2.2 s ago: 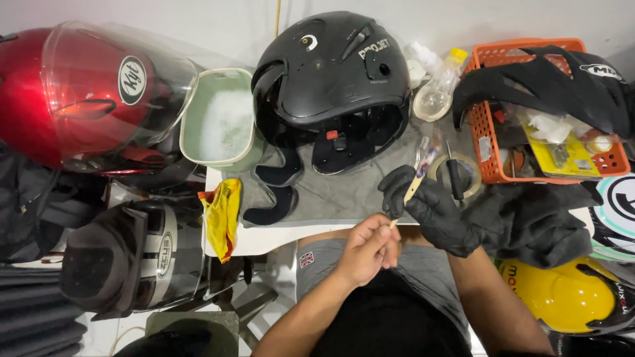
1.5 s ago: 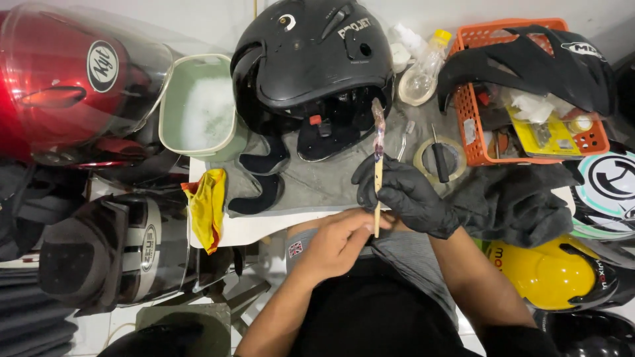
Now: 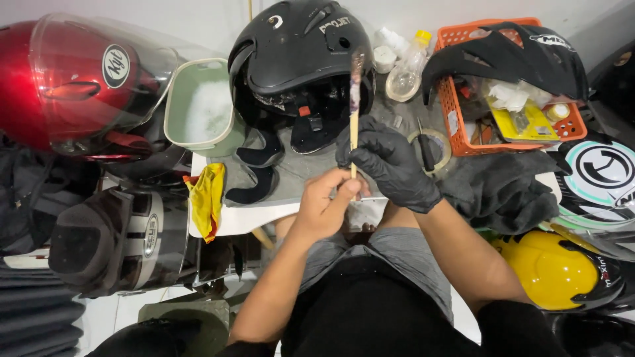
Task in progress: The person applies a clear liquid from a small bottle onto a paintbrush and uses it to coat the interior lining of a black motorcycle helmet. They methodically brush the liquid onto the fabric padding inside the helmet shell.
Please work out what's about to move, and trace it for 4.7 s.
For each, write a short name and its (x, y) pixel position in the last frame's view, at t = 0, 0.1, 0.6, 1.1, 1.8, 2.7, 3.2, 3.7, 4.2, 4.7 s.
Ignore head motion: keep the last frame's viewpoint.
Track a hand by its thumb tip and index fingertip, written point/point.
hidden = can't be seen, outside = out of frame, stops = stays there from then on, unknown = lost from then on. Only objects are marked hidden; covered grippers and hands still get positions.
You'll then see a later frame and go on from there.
wooden-handled paintbrush: (354, 117) (360, 117) (436, 95) (432, 167) (437, 124) (432, 128) (432, 124) (431, 119) (434, 121) (437, 117)
left hand: (357, 181)/(364, 185) (362, 180)/(367, 191) (360, 216)/(339, 229) (327, 146)/(326, 126) (279, 135)/(288, 134) (372, 100)/(348, 103) (373, 103)/(355, 109) (372, 109)/(356, 119) (374, 101)/(355, 113) (379, 102)/(349, 84)
right hand: (342, 148)/(341, 151) (347, 149)/(347, 151) (415, 116)/(412, 112) (425, 182)/(422, 173) (429, 139)/(428, 140) (427, 134)/(418, 143) (424, 129)/(411, 139) (423, 124)/(419, 141) (427, 126)/(421, 138) (428, 129)/(423, 130)

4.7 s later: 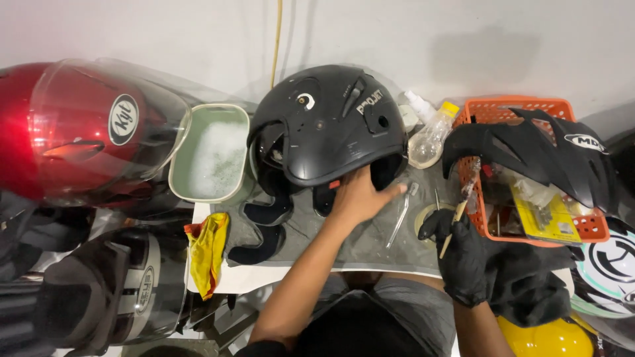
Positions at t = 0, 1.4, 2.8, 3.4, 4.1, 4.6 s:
wooden-handled paintbrush: (459, 209) (456, 131) (461, 149) (488, 109) (476, 140) (445, 131)
black Projet open-face helmet: (327, 133) (348, 166) (364, 176) (374, 175) stops
left hand: (402, 190)/(370, 158) (320, 139)/(328, 93) (334, 163)/(346, 105) (332, 181)/(339, 104) (333, 167)/(333, 143) (328, 149)/(330, 142)
right hand: (449, 219)/(443, 218) (409, 173)/(429, 136) (423, 187)/(436, 154) (431, 163)/(447, 119) (408, 167)/(423, 121) (408, 150)/(415, 125)

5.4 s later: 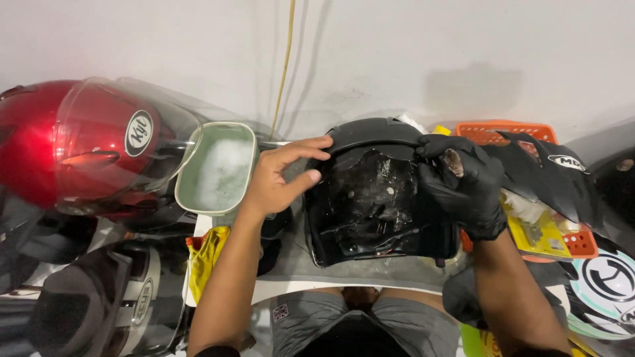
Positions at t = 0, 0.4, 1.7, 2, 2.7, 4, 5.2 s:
wooden-handled paintbrush: (453, 164) (454, 157) (442, 147) (449, 139) (481, 131) (494, 166) (451, 209)
black Projet open-face helmet: (380, 192) (380, 192) (388, 193) (394, 188) (387, 190) (345, 190) (345, 162)
left hand: (322, 174)/(328, 158) (331, 178)/(331, 159) (337, 163)/(339, 148) (327, 168)/(321, 134) (331, 186)/(321, 141) (303, 168)/(292, 127) (308, 238)/(268, 197)
right hand: (407, 164)/(421, 157) (409, 164)/(423, 157) (423, 138)/(431, 122) (429, 138)/(443, 136) (436, 167)/(465, 164) (428, 186)/(438, 183) (396, 221)/(419, 201)

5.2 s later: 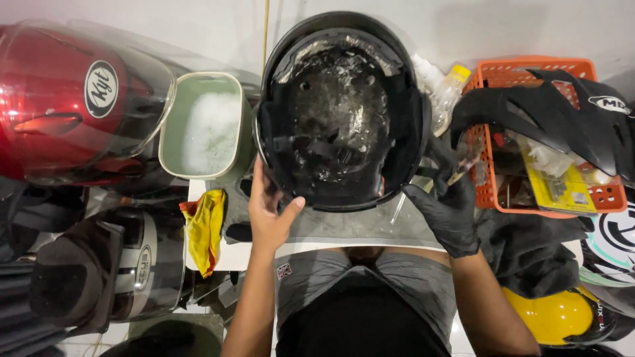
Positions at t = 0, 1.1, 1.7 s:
wooden-handled paintbrush: (464, 164) (438, 159) (441, 160)
left hand: (304, 200)/(257, 157) (342, 209)/(348, 169) (345, 207)/(350, 170)
right hand: (400, 178)/(428, 156) (394, 180)/(418, 173) (399, 172)/(423, 154)

